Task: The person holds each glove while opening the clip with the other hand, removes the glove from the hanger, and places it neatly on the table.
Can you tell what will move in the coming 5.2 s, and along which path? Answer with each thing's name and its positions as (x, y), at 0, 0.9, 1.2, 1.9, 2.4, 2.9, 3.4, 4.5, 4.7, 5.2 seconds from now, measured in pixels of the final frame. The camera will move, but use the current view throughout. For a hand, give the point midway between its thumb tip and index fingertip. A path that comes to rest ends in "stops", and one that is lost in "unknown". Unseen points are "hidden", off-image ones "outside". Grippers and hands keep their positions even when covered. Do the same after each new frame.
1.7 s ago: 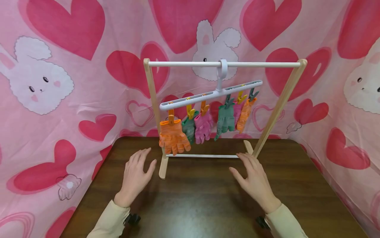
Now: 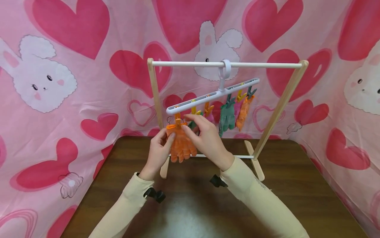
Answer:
orange knit glove: (181, 143) (185, 151) (185, 151) (181, 155) (154, 154) (143, 147) (133, 161) (132, 164) stops
left hand: (175, 132) (179, 137) (179, 136) (175, 144) (150, 147) (139, 150) (147, 167) (162, 142) (170, 134) (179, 121)
right hand: (182, 123) (178, 123) (179, 122) (178, 122) (179, 124) (185, 127) (195, 128) (203, 126) stops

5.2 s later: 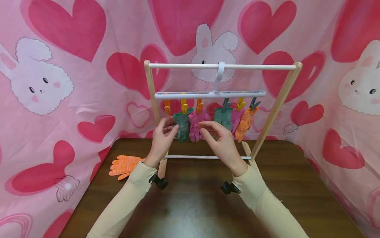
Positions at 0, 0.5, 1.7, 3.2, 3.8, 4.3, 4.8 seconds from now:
green knit glove: (182, 126) (184, 128) (192, 146) (193, 145) (188, 154) (177, 160) (165, 164)
left hand: (176, 123) (180, 124) (188, 130) (188, 134) (186, 146) (175, 154) (163, 157)
right hand: (199, 128) (198, 129) (197, 120) (192, 117) (193, 117) (195, 118) (200, 120)

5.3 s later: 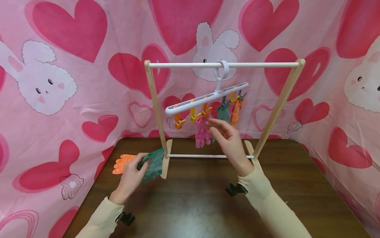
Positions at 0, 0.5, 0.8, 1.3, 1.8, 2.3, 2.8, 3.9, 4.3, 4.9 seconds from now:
green knit glove: (153, 165) (139, 164) (142, 167) (175, 161) (181, 170) (186, 170) (189, 170) (182, 172) stops
pink knit glove: (203, 132) (203, 132) (203, 132) (203, 132) (203, 132) (203, 132) (203, 132) (194, 121) (190, 122) (187, 129)
left hand: (149, 160) (134, 166) (137, 173) (172, 168) (195, 171) (199, 176) (200, 168) (195, 117) (196, 118) (198, 120)
right hand: (209, 125) (217, 135) (218, 136) (218, 138) (220, 138) (220, 137) (218, 135) (211, 119) (209, 113) (203, 105)

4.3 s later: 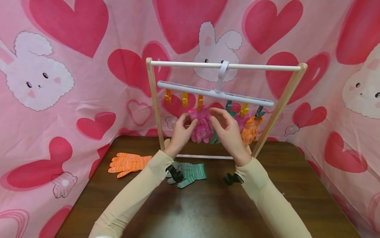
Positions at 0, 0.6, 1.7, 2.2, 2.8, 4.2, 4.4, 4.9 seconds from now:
pink knit glove: (201, 124) (201, 131) (203, 135) (203, 137) (198, 146) (208, 156) (217, 156) (230, 157)
left hand: (196, 118) (198, 120) (203, 128) (204, 132) (198, 141) (207, 157) (213, 160) (225, 161)
right hand: (210, 113) (205, 106) (207, 107) (209, 105) (209, 107) (231, 138) (239, 142) (250, 145)

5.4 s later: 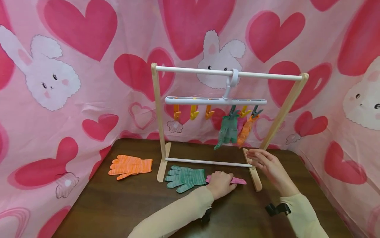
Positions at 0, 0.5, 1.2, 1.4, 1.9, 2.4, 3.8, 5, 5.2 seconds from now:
green knit glove: (229, 130) (229, 130) (229, 130) (229, 130) (229, 130) (227, 133) (234, 142) (235, 147) (231, 148)
left hand: (234, 186) (228, 184) (224, 178) (216, 172) (210, 147) (223, 124) (231, 131) (230, 136) (228, 137)
right hand: (253, 153) (251, 154) (251, 153) (252, 149) (252, 139) (244, 122) (239, 113) stops

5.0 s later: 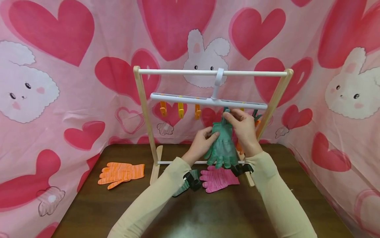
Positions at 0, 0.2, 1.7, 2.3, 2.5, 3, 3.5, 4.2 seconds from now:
green knit glove: (223, 145) (220, 147) (195, 165) (191, 171) (191, 177) (177, 209) (182, 203) (183, 202)
left hand: (220, 134) (217, 136) (195, 157) (191, 166) (188, 173) (195, 211) (196, 206) (198, 204)
right hand: (225, 110) (225, 110) (234, 133) (233, 146) (231, 149) (229, 152) (232, 152) (243, 144)

